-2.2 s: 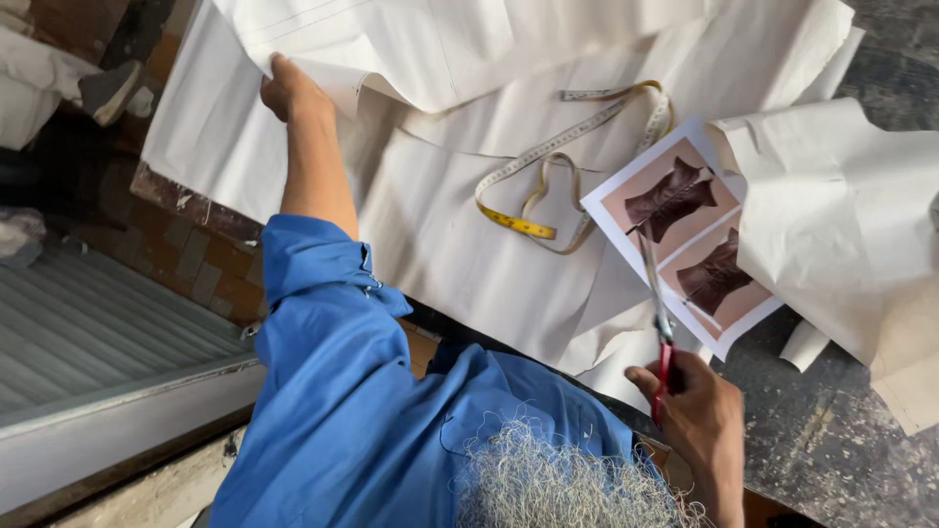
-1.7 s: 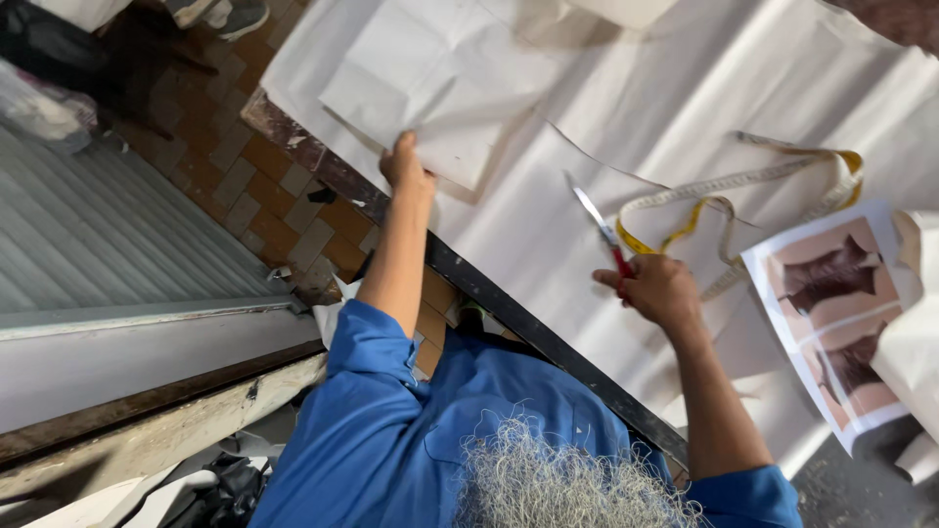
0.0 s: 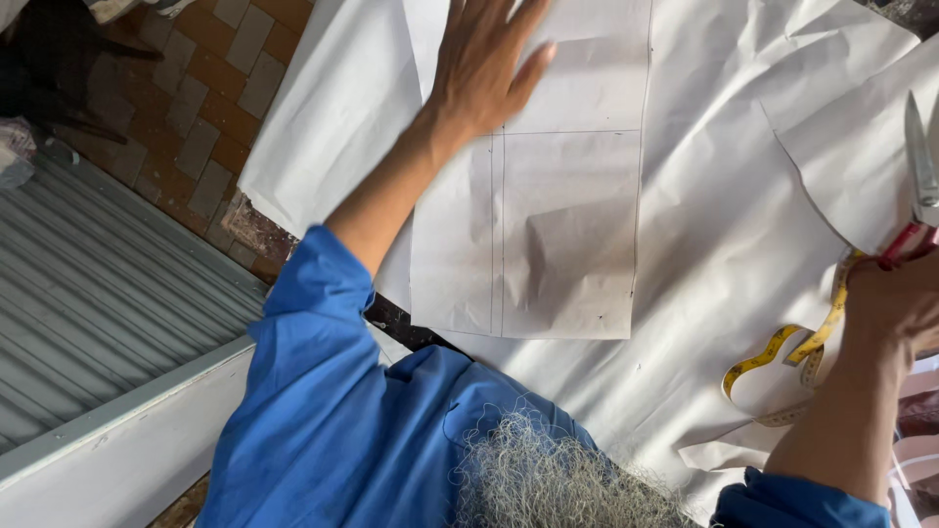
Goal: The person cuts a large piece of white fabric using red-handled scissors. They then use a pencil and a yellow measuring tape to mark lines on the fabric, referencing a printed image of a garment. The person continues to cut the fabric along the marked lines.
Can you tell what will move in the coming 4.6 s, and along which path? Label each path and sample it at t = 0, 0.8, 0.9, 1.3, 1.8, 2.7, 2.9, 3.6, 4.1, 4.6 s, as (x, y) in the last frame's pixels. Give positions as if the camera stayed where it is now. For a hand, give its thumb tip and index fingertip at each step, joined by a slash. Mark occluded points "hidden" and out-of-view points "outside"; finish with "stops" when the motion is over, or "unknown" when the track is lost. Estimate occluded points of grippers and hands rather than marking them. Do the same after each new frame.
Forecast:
red-handled scissors: (924, 198) (568, 422) (549, 410) (500, 374) (494, 370) (494, 369) (489, 369) (492, 347) (510, 351) (718, 427)
white pattern piece with pencil lines: (536, 139) (562, 220) (562, 220) (562, 220) (562, 220) (562, 220) (562, 220) (562, 220) (562, 220) (580, 171)
left hand: (534, 78)/(534, 6) (527, 227)/(524, 181) (528, 228)/(524, 182) (533, 240)/(520, 186) (534, 238)/(523, 185) (533, 230)/(520, 180) (531, 231)/(520, 181) (517, 221)/(513, 175) (521, 226)/(507, 171) (567, 239)/(550, 191)
right hand: (872, 263)/(887, 266) (577, 457)/(577, 465) (555, 439)/(560, 448) (504, 386)/(508, 410) (501, 383)/(506, 410) (501, 380)/(506, 408) (498, 382)/(504, 409) (501, 352)/(508, 386) (506, 364)/(516, 387) (730, 429)/(740, 418)

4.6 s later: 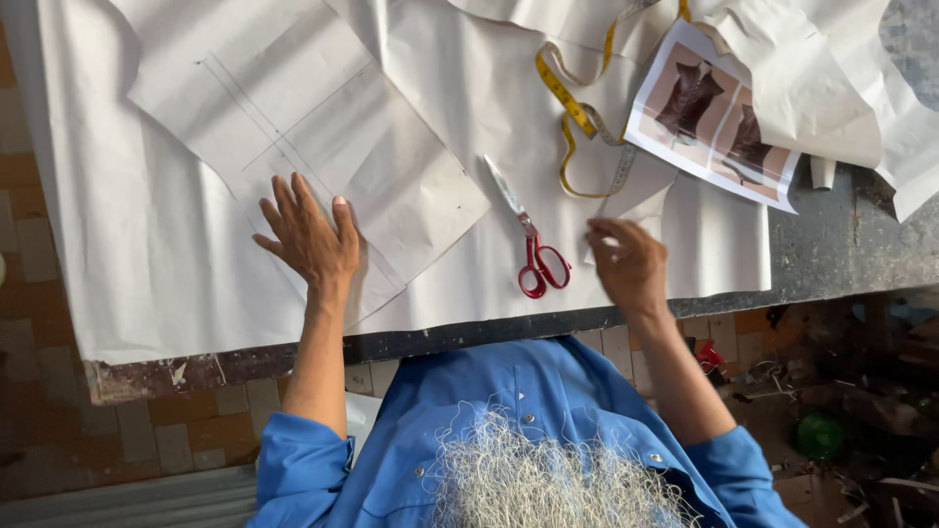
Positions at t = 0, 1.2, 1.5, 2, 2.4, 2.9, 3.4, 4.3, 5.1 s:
white pattern piece with pencil lines: (293, 132) (267, 159) stops
yellow measuring tape: (582, 114) (617, 112) (586, 151) (574, 207) (605, 210) (580, 249) (613, 253) (610, 282) (571, 254)
printed picture of a brown vest: (714, 120) (714, 120) (714, 120) (714, 120) (714, 120) (781, 165) (657, 170) (644, 158) (644, 158)
left hand: (346, 193)/(306, 169) (627, 206)/(610, 201) (583, 197)/(563, 191) (577, 117)/(586, 91) (540, 141)/(543, 132) (518, 231)/(520, 224) (558, 265)/(561, 258) (555, 250)/(552, 241) (495, 231)/(500, 225)
right hand: (587, 229)/(588, 214) (742, 200)/(713, 160) (641, 222)/(624, 231) (586, 325)/(568, 303) (714, 250)/(739, 225) (770, 235)/(778, 243) (679, 248)/(685, 207) (644, 328)/(637, 332) (674, 264)/(671, 273)

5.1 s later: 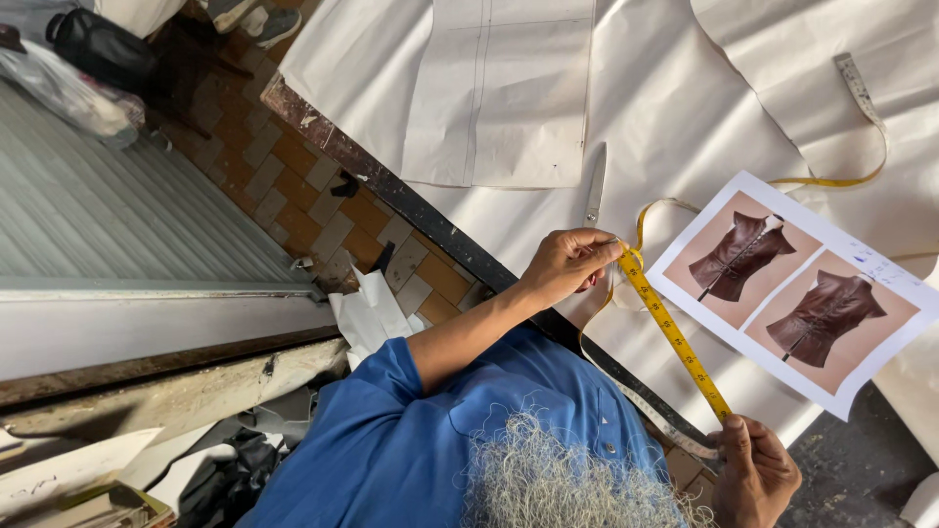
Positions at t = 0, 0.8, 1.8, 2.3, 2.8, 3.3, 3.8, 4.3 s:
red-handled scissors: (593, 214) (593, 214) (536, 261) (512, 202) (519, 201) (522, 195) (528, 181) (534, 147)
white pattern piece with pencil lines: (506, 66) (506, 66) (529, 91) (524, 90) (528, 97) (523, 94) (520, 78) (516, 63)
yellow measuring tape: (660, 315) (639, 262) stops
left hand: (617, 252)/(626, 253) (511, 228)/(524, 182) (450, 187)/(454, 178) (455, 210)/(462, 198) (457, 211)/(464, 201) (459, 209)/(464, 201) (452, 198)/(459, 196) (453, 195)/(458, 192)
right hand: (737, 419)/(726, 425) (838, 362)/(837, 372) (531, 296)/(535, 321) (495, 217)/(501, 249) (499, 223)/(501, 239) (501, 219)/(505, 241) (513, 196)/(514, 221) (522, 170)/(524, 195)

